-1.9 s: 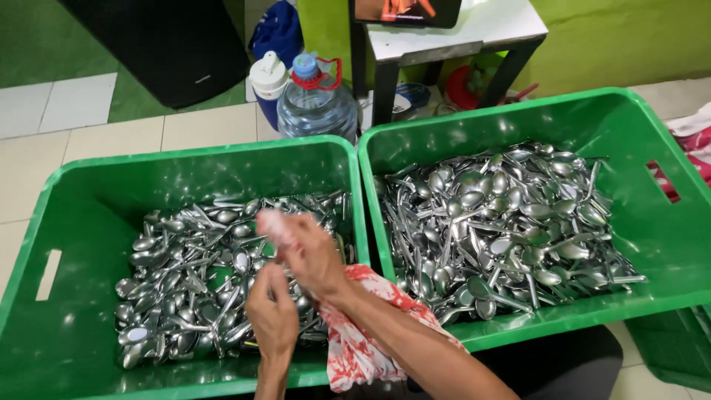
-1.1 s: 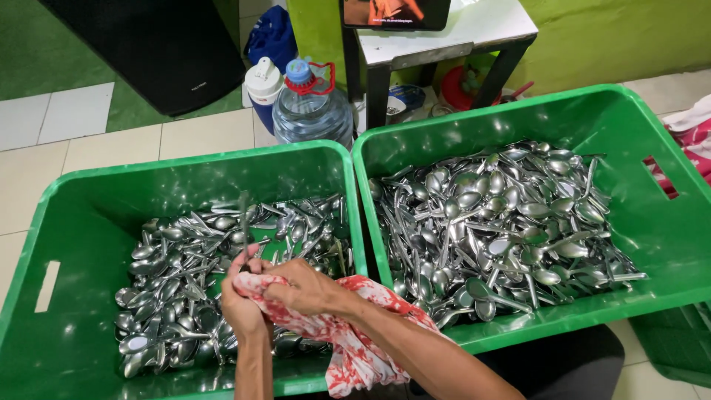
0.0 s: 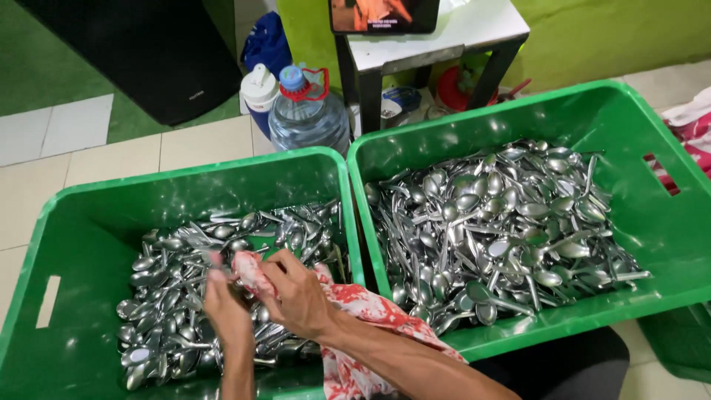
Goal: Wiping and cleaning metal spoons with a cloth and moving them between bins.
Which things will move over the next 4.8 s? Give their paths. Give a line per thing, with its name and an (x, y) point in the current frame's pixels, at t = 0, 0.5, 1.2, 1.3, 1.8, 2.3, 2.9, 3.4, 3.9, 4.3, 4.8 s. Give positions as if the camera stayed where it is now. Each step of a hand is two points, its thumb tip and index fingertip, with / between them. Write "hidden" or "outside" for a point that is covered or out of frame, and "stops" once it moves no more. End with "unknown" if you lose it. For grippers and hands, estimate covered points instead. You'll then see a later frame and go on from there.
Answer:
red and white patterned cloth: (358, 336) (358, 337) (379, 329) (370, 350) (360, 338) (362, 347) (361, 338) (357, 336) (341, 331) (349, 334) (349, 335)
small bunch of metal spoons: hidden hidden hidden hidden hidden hidden (197, 251) (238, 259) (245, 253) (233, 266) (250, 259)
left hand: (214, 275)/(224, 257) (247, 322)/(245, 317) (400, 298)/(399, 257) (379, 296)/(383, 266) (210, 263)/(215, 259) (227, 265)/(232, 261) (194, 263)/(192, 255) (228, 269)/(235, 272) (237, 266)/(237, 281) (240, 271)/(253, 282) (245, 269)/(248, 282)
right hand: (260, 282)/(260, 268) (264, 255)/(268, 245) (276, 302)/(276, 286) (284, 292)/(278, 283) (289, 339)/(290, 331) (287, 341)/(291, 336) (288, 327)/(288, 330) (281, 269)/(290, 266) (291, 249)/(297, 246) (265, 254)/(269, 249) (278, 236)/(282, 231)

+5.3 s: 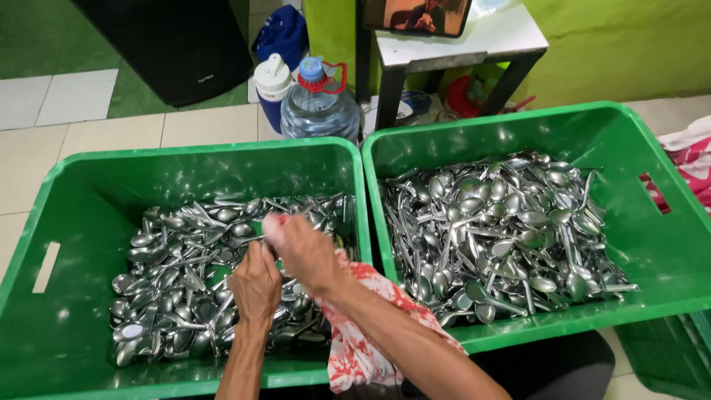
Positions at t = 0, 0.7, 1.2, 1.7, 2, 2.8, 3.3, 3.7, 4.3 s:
red and white patterned cloth: (358, 328) (349, 303) (349, 311) (356, 312) (363, 327) (363, 323) (364, 331) (361, 331) (353, 327)
small bunch of metal spoons: (258, 239) (254, 229) (286, 242) (282, 240) (279, 238) (271, 230) (263, 253) (251, 244) (260, 227)
left hand: (262, 249)/(268, 255) (233, 251)/(246, 262) (280, 255)/(274, 244) (268, 254)/(276, 265) (266, 255)/(273, 255) (249, 247)/(262, 256) (263, 258)/(272, 260) (232, 250)/(256, 255) (265, 241)/(281, 230)
right hand: (273, 236)/(278, 236) (331, 195)/(327, 205) (310, 209)/(312, 220) (322, 194)/(312, 199) (277, 257)/(271, 252) (270, 248)/(266, 248) (287, 251)/(273, 241) (302, 247)/(297, 251) (271, 269)/(287, 279)

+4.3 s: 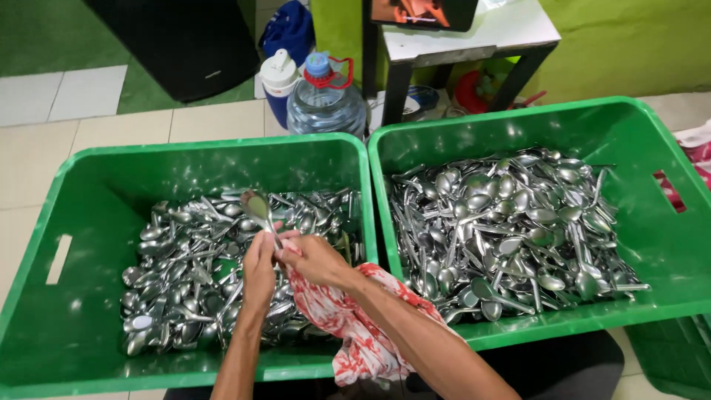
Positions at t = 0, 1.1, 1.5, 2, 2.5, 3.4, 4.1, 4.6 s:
red and white patterned cloth: (355, 320) (364, 322) (364, 326) (356, 311) (361, 319) (347, 302) (346, 305) (343, 294)
small bunch of metal spoons: (263, 220) (289, 228) (288, 236) (273, 229) (278, 234) (287, 243) (286, 261) (287, 243)
left hand: (268, 234)/(284, 224) (277, 260)/(294, 255) (278, 253)/(291, 256) (267, 243)/(277, 244) (286, 254)/(288, 256) (274, 225)/(293, 218) (271, 230)/(285, 241) (284, 227)/(302, 236)
right hand: (273, 262)/(289, 272) (284, 248)/(289, 246) (303, 235)/(305, 232) (317, 208)/(316, 206) (288, 227)/(285, 223) (325, 207)/(321, 212) (301, 254)/(285, 214) (305, 222)/(316, 199)

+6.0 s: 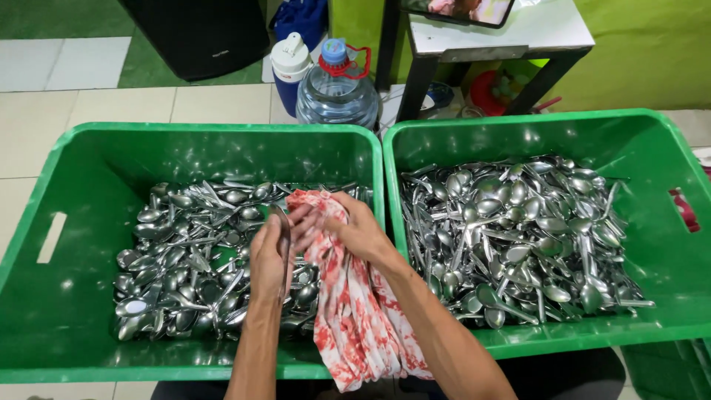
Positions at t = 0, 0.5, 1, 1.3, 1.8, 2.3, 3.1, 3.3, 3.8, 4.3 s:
red and white patterned cloth: (353, 298) (357, 304) (360, 314) (357, 319) (361, 308) (351, 322) (360, 323) (351, 323) (358, 330) (363, 330)
small bunch of metal spoons: (284, 241) (278, 229) (272, 218) (263, 245) (246, 234) (273, 233) (317, 190) hidden hidden hidden
left hand: (272, 214)/(293, 222) (281, 212)/(303, 203) (257, 221)/(273, 201) (248, 221)/(242, 218) (228, 229)/(246, 208) (256, 218)/(263, 214) (311, 195)/(305, 167) (375, 197)/(381, 175) (273, 230)/(278, 223) (294, 239)/(290, 241)
right hand: (322, 222)/(320, 202) (300, 231)/(282, 209) (291, 258)/(283, 259) (308, 256)/(289, 259) (285, 266)/(258, 237) (291, 259)/(295, 260) (284, 291)/(287, 283) (291, 289)/(293, 288) (305, 317)/(308, 307) (308, 317)/(314, 312)

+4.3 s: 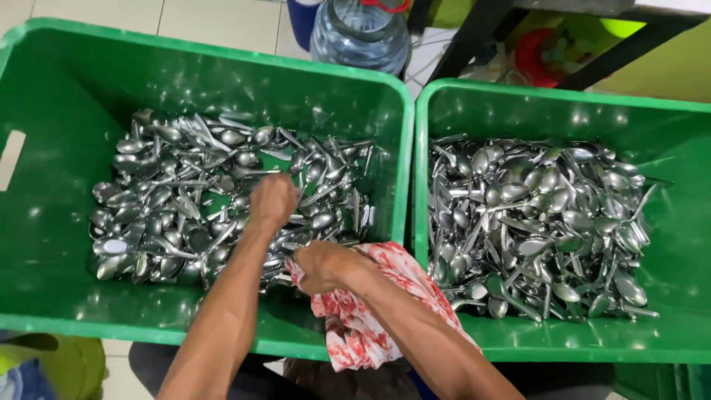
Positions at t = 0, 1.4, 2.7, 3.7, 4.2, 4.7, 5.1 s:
red and white patterned cloth: (364, 306) (350, 294) (364, 277) (368, 287) (364, 286) (366, 287) (363, 272)
small bunch of metal spoons: hidden (277, 151) (316, 183) (319, 151) (315, 165) (309, 168) (286, 144)
left hand: (297, 193)/(292, 195) (265, 182)/(271, 190) (297, 194)/(278, 218) (295, 169)/(322, 165) (287, 189)/(302, 219) (283, 195)/(285, 166) (263, 171)/(260, 162)
right hand: (308, 286)/(313, 279) (304, 226)/(308, 207) (359, 146)/(323, 169) (298, 232)/(302, 212) (313, 198)/(301, 180) (311, 193)/(307, 172) (352, 165)/(353, 157)

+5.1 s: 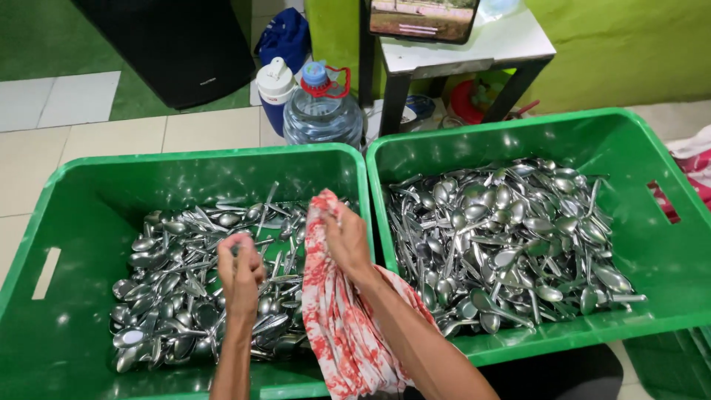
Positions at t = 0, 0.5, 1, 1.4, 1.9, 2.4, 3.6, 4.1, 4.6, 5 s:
red and white patterned cloth: (344, 311) (338, 312) (346, 310) (345, 327) (358, 317) (347, 330) (362, 328) (355, 333) (350, 330) (345, 316)
small bunch of metal spoons: (262, 217) (294, 212) (266, 275) (244, 261) (301, 199) (266, 232) (259, 245) (311, 203) (246, 223) (298, 248)
left hand: (246, 242)/(244, 235) (289, 252)/(289, 256) (247, 297)/(247, 306) (246, 258)/(247, 262) (340, 326)/(340, 352) (243, 220)/(279, 221) (240, 229)/(248, 223) (302, 257)/(326, 242) (252, 235)/(271, 232) (293, 270)/(296, 291)
right hand: (317, 222)/(317, 215) (301, 232)/(296, 229) (324, 205)/(316, 200) (265, 280)/(270, 279) (313, 222)/(308, 225) (283, 274)/(285, 284) (288, 300)/(285, 285) (317, 237)/(311, 230) (302, 240)/(300, 235) (322, 207)/(302, 210)

